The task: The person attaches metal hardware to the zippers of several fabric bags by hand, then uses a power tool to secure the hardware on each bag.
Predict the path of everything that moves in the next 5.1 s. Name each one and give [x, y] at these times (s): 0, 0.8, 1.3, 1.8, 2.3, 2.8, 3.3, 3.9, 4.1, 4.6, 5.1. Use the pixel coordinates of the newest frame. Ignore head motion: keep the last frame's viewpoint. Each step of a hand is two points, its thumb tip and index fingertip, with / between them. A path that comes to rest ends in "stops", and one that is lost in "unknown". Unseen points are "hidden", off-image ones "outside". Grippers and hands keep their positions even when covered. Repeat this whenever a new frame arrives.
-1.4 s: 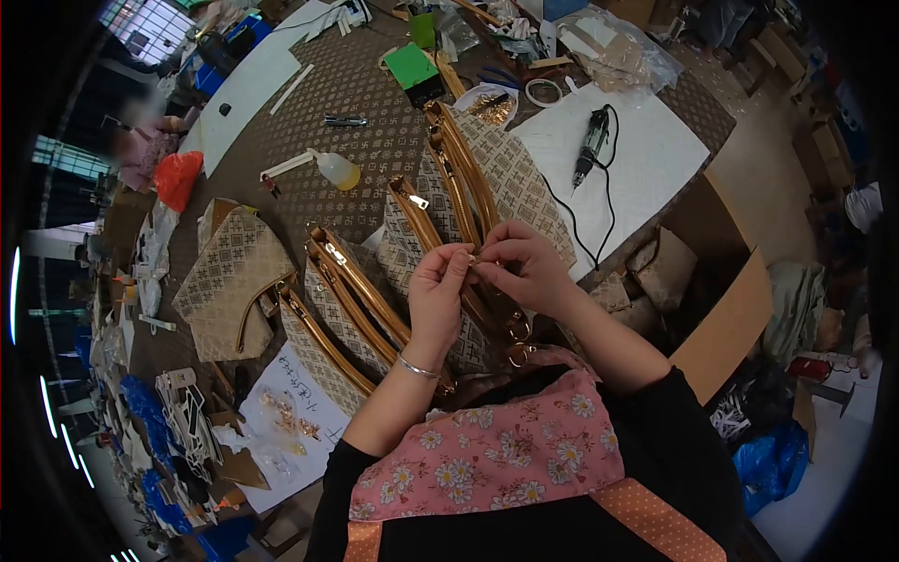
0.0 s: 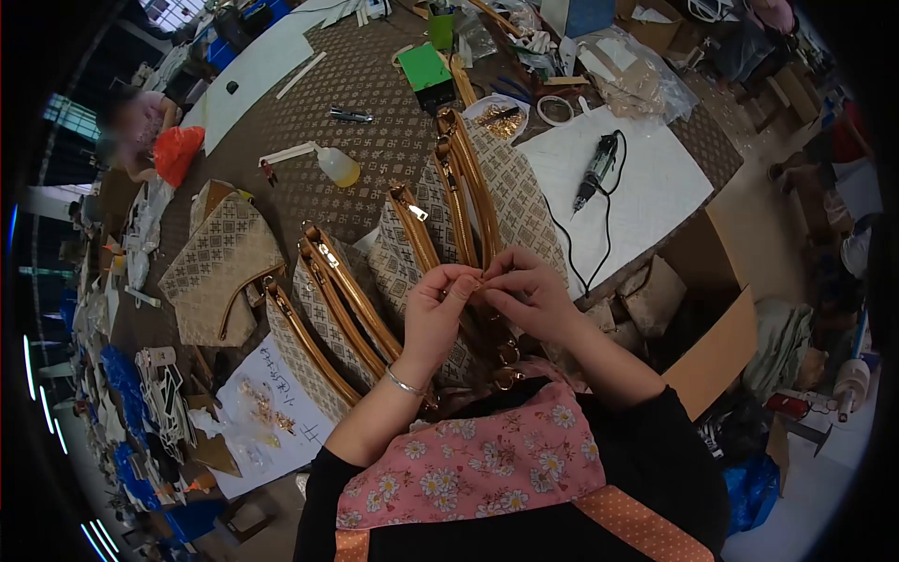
green and black corded electric screwdriver: [597, 169] [592, 178] [620, 158] [781, 186] [731, 429] [665, 470] [720, 413] [727, 417] [728, 418] [731, 419] [737, 393]
patterned fabric bag with gold zipper trim: [499, 194] [540, 206] stops
left hand: [469, 278]/[477, 274] [395, 298]/[403, 276] [333, 397]/[334, 384] [313, 430]/[311, 428] [291, 402]/[291, 402] [400, 449]/[406, 449] [577, 360]/[580, 350] [603, 373]/[607, 359] [605, 374]/[608, 362] [600, 370]/[605, 359] [617, 288]/[641, 266]
right hand: [490, 299]/[483, 292] [569, 143]/[586, 138] [610, 156]/[611, 158] [780, 211]/[786, 189] [710, 511]/[758, 420] [663, 528]/[713, 481] [757, 448]/[782, 407] [759, 446]/[779, 413] unknown

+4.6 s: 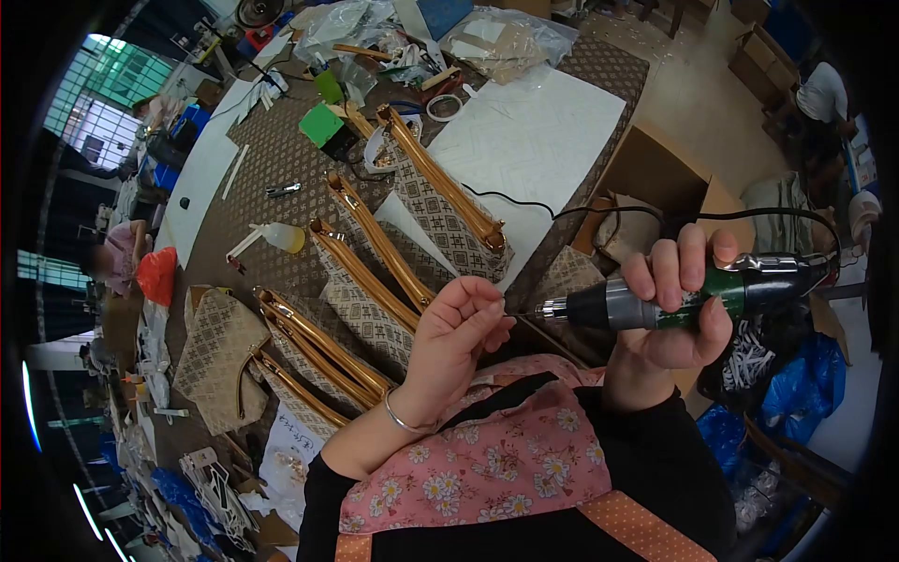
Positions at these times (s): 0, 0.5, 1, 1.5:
green and black corded electric screwdriver: [685, 296] [688, 259] [665, 236] [659, 236]
left hand: [491, 304]/[493, 293] [484, 224]/[499, 192] [486, 220]/[494, 211] [490, 220]/[498, 210]
right hand: [721, 314]/[728, 250] [726, 271]/[739, 218] [659, 246]/[684, 206] [644, 246]/[668, 208]

